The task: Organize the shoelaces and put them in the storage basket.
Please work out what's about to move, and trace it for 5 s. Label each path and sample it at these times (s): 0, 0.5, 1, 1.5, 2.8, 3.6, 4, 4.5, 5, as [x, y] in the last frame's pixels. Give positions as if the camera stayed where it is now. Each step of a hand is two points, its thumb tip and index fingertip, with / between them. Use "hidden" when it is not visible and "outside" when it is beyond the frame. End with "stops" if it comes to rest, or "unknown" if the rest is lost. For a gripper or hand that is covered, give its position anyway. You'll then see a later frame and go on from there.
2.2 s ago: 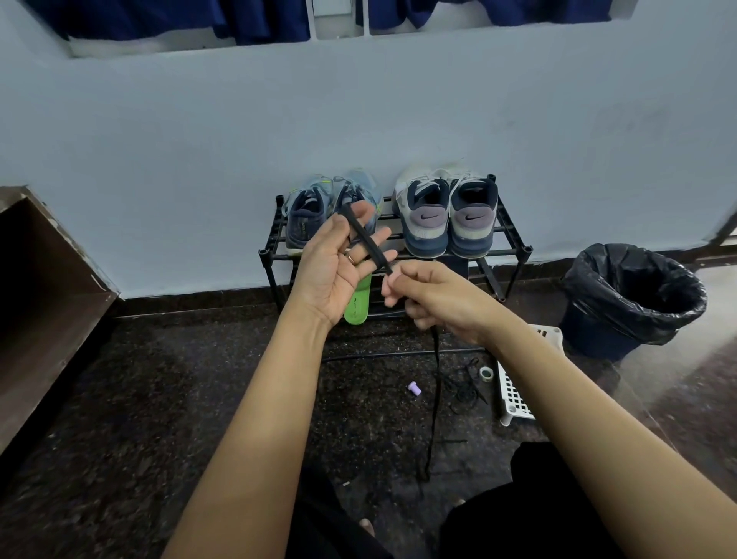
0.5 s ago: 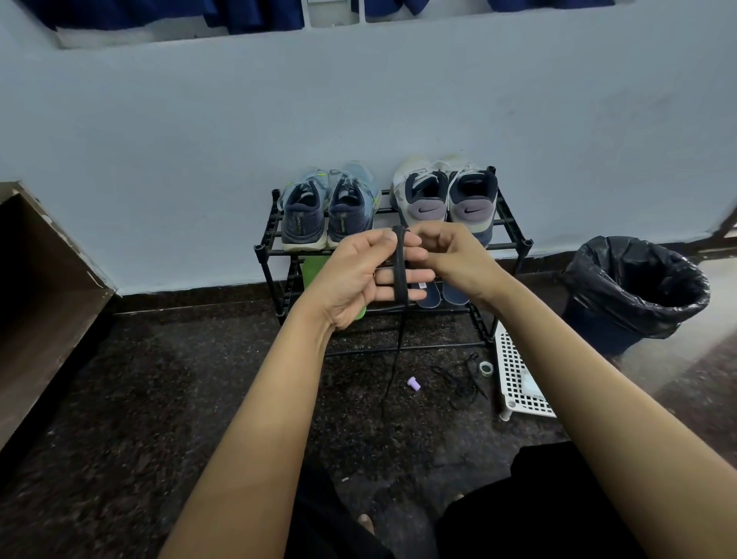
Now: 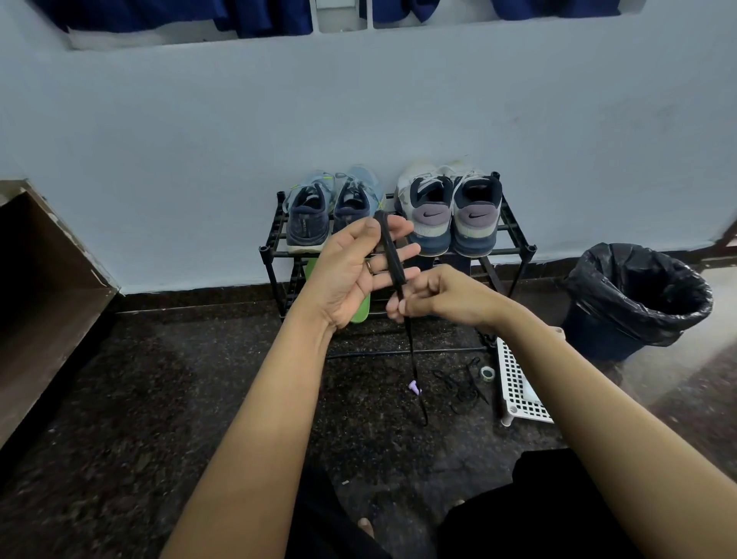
wide flat black shoelace: [394, 263] [397, 254] [415, 252] [409, 271] [411, 293] [408, 277] [398, 257] [409, 249] [419, 266]
left hand: [381, 225]/[405, 230] [390, 237]/[411, 234] [420, 262]/[434, 265] [407, 248]/[433, 258] [420, 264]/[440, 285] [412, 250]/[437, 258] [389, 229]/[411, 225] [404, 244]/[427, 246] [417, 258]/[439, 260]
right hand: [402, 312]/[395, 313] [406, 271]/[392, 278] [434, 171]/[421, 174] [424, 251]/[414, 235] [423, 250]/[413, 248] [417, 267]/[400, 259] [405, 321]/[394, 322] [415, 271]/[401, 279] [439, 197]/[426, 194]

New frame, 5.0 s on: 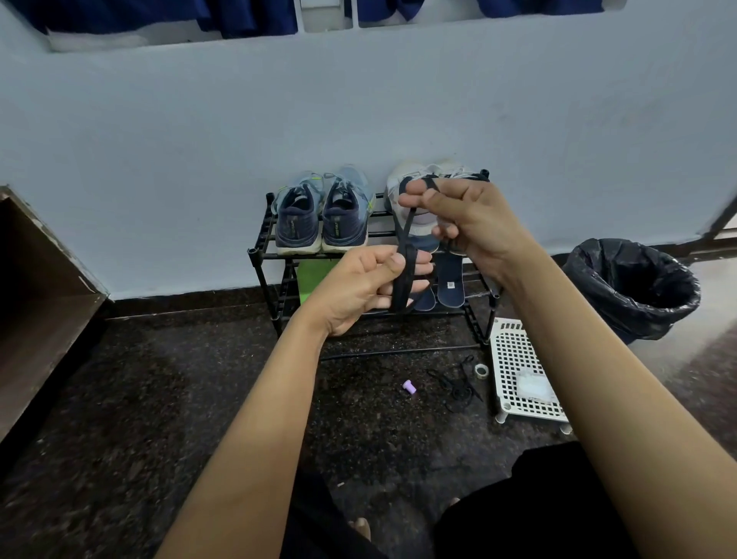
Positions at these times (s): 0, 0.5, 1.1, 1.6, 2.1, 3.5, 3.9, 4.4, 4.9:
wide flat black shoelace: [405, 265] [396, 262] [380, 250] [401, 263] [409, 277] [404, 265] [404, 255] [406, 246] [425, 248]
left hand: [404, 257]/[425, 259] [389, 237]/[417, 236] [372, 230]/[392, 222] [401, 252]/[418, 256] [416, 266]/[430, 270] [407, 237]/[424, 239] [400, 227]/[420, 228] [398, 228]/[417, 222] [422, 237]/[437, 231]
right hand: [423, 196]/[411, 192] [409, 276]/[406, 268] [408, 305]/[404, 310] [416, 223]/[410, 236] [413, 227]/[412, 223] [430, 275]/[417, 267] [439, 255]/[447, 246] [421, 274]/[428, 266] [433, 260]/[435, 267]

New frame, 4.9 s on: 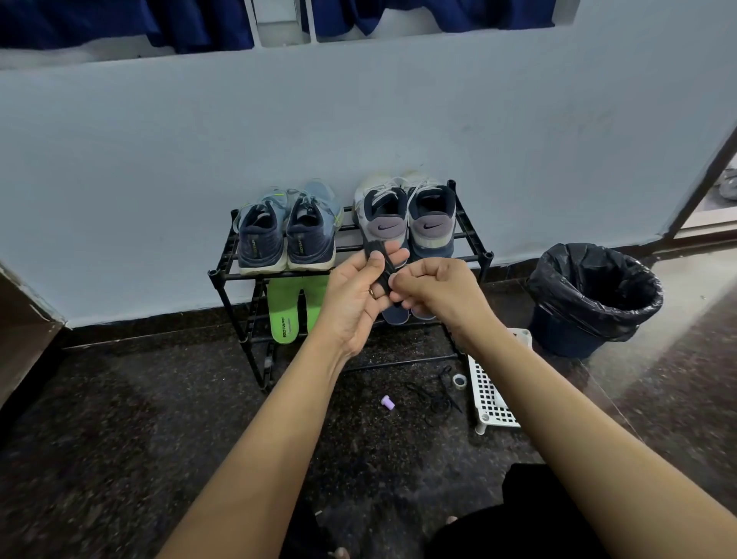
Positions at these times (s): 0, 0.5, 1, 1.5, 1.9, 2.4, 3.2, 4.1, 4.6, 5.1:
wide flat black shoelace: [383, 267] [407, 274] [421, 270] [466, 310] [506, 323] [497, 336] [478, 350] [482, 356] [482, 356] hidden
thin black shoelace: [435, 398] [435, 398] [435, 398] [435, 398] [435, 398] [435, 398] [435, 398] [437, 408] [421, 403] [402, 350]
left hand: [381, 256]/[396, 249] [396, 267]/[417, 255] [407, 269]/[435, 265] [421, 287]/[454, 307] [436, 322]/[459, 346] [451, 357]/[466, 377] [455, 366]/[470, 382] [413, 374]/[422, 386] [399, 376]/[406, 374] [397, 343]/[401, 353]
right hand: [392, 279]/[394, 286] [405, 279]/[410, 266] [418, 280]/[417, 282] [461, 296]/[469, 313] [506, 331]/[515, 345] [501, 343]/[502, 351] [476, 357]/[481, 358] [431, 397]/[448, 385] [421, 376]/[432, 380] [400, 338]/[397, 330]

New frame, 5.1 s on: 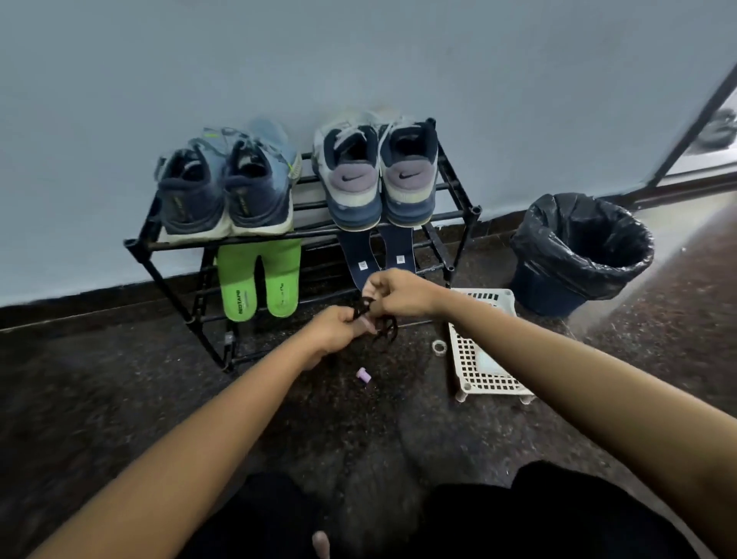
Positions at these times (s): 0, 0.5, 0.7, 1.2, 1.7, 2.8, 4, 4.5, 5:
thin black shoelace: [378, 320] [259, 425] [217, 431] [122, 466] [87, 517] outside outside outside outside
left hand: [371, 320]/[375, 332] [306, 277]/[319, 305] [277, 266]/[296, 294] [288, 289]/[282, 274] [276, 273]/[291, 287] [275, 257]/[291, 265] [284, 242]/[302, 251] [278, 244]/[295, 253] [270, 247]/[290, 259]
right hand: [374, 316]/[370, 307] [325, 336]/[330, 322] [305, 291]/[305, 296] [292, 263]/[288, 284] [347, 226]/[335, 248] [276, 289]/[268, 279] [311, 303]/[314, 313] [312, 302]/[333, 313] [288, 288]/[304, 296]

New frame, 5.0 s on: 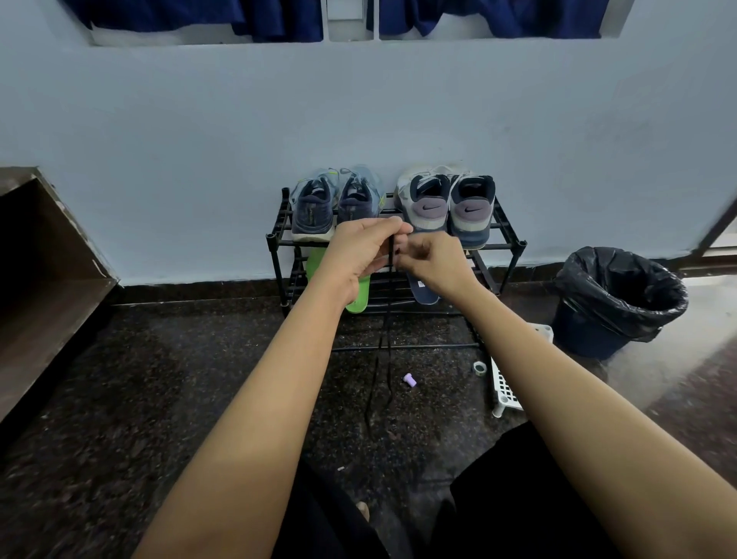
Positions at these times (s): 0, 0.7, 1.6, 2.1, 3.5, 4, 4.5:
thin black shoelace: [390, 277] [394, 267] [391, 261] [392, 258] [389, 260] [403, 257] [408, 241]
left hand: [404, 223]/[415, 229] [401, 219]/[411, 224] [406, 219]/[418, 224] [404, 217]/[416, 221] [389, 211]/[402, 215] [386, 216]/[398, 221] [403, 222]/[417, 233]
right hand: [395, 260]/[404, 267] [405, 287]/[407, 282] [402, 249]/[400, 252] [403, 245]/[395, 240] [387, 282]/[389, 283] [395, 240]/[385, 247] [418, 177]/[405, 185]

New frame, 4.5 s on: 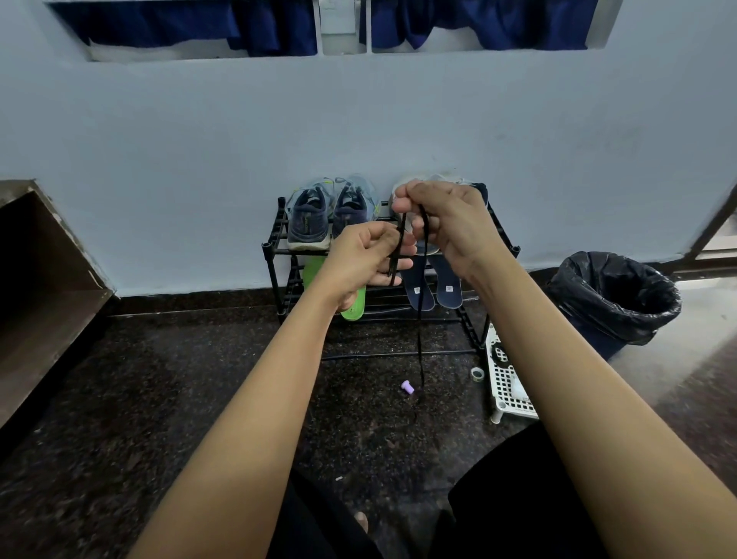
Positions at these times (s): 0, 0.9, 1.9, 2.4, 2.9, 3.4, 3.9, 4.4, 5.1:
thin black shoelace: [401, 248] [404, 254] [388, 258] [382, 255] [395, 257] [406, 245] [397, 261] [392, 258] [373, 236]
left hand: [396, 230]/[410, 241] [407, 248]/[418, 260] [387, 223]/[400, 230] [373, 217]/[387, 218] [389, 229]/[401, 229] [408, 244]/[420, 249] [399, 242]/[414, 248] [394, 229]/[409, 234] [364, 208]/[381, 205]
right hand: [409, 186]/[396, 193] [421, 172]/[409, 182] [404, 271]/[395, 274] [401, 304]/[390, 309] [392, 241]/[383, 247] [417, 171]/[406, 174] [414, 216]/[409, 217] [399, 238]/[389, 226] [397, 240]/[388, 235]

